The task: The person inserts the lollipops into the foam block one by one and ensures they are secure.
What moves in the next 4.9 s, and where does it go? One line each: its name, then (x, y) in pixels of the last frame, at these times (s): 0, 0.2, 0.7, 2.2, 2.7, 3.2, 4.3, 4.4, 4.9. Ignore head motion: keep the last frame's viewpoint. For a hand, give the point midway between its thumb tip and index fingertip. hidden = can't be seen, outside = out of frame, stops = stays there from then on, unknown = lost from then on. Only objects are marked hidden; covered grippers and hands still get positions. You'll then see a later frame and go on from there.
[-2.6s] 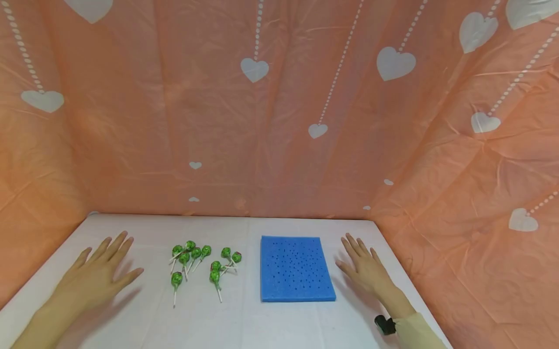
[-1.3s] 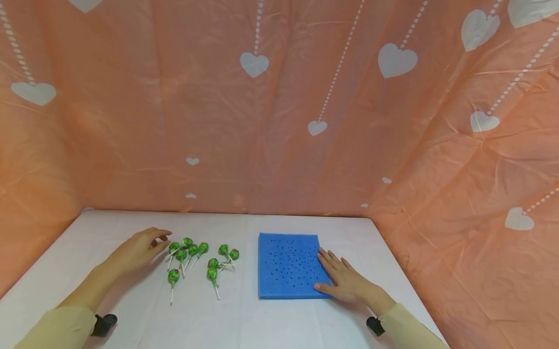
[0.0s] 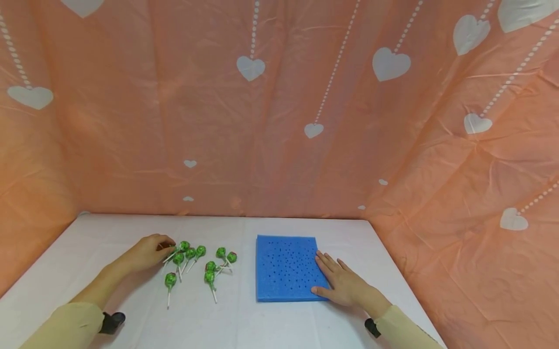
green wrapped lollipop: (171, 250) (171, 249) (169, 243) (188, 230) (211, 224) (234, 225) (262, 238) stops
left hand: (170, 249) (170, 248) (168, 243) (185, 230) (209, 225) (232, 225) (260, 235) (261, 235) (264, 238)

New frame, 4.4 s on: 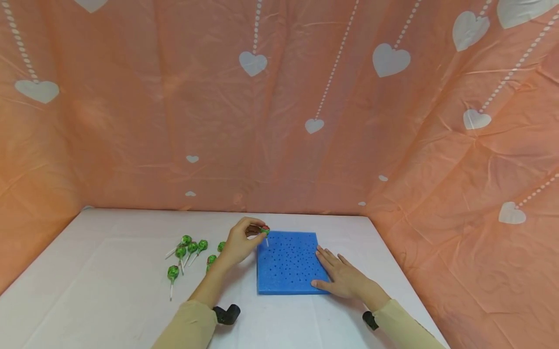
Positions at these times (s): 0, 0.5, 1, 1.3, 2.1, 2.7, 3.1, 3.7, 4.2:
left hand: (262, 230) (265, 233) (266, 235) (268, 238) (269, 240) (262, 233) (240, 230) (202, 237) (175, 251)

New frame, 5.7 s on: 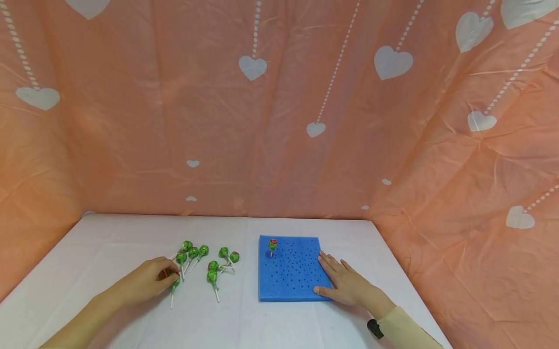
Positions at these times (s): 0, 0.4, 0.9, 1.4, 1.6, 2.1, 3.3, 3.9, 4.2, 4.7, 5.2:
green wrapped lollipop: (174, 280) (174, 281) (174, 279) (183, 270) (189, 266) (207, 258) (258, 243) (275, 236) (280, 237) stops
left hand: (176, 279) (175, 278) (174, 275) (181, 268) (187, 265) (205, 257) (257, 243) (274, 237) (280, 237) stops

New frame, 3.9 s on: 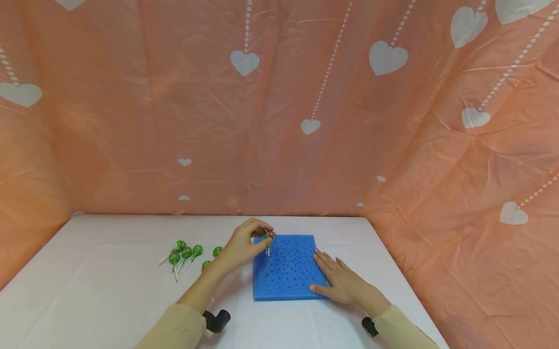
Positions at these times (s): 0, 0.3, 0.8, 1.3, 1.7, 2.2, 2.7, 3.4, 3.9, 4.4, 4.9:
left hand: (269, 236) (274, 236) (276, 237) (275, 239) (274, 242) (273, 242) (272, 240) (250, 231) (222, 245) (205, 266) (204, 276)

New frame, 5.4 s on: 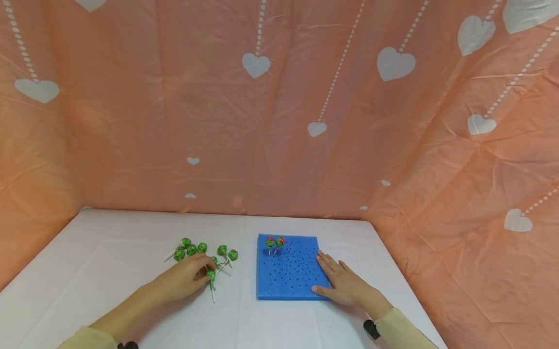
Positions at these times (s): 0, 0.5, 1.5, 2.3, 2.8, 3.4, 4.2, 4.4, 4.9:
green wrapped lollipop: (211, 275) (211, 275) (235, 258) (266, 250) (280, 244) (289, 241) (288, 242) stops
left hand: (209, 275) (210, 275) (234, 259) (266, 251) (279, 245) (289, 242) (288, 244) stops

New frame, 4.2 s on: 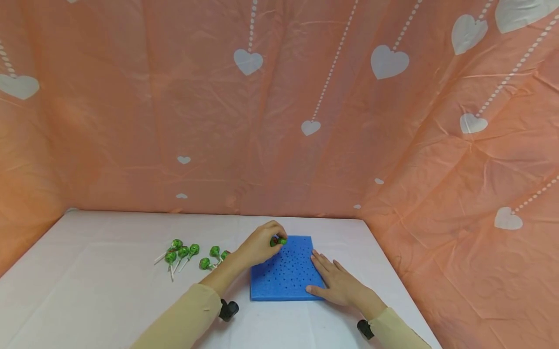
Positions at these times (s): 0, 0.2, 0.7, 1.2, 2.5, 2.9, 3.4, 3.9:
left hand: (281, 243) (281, 244) (280, 246) (280, 247) (250, 241) (222, 245) (201, 258) (202, 263)

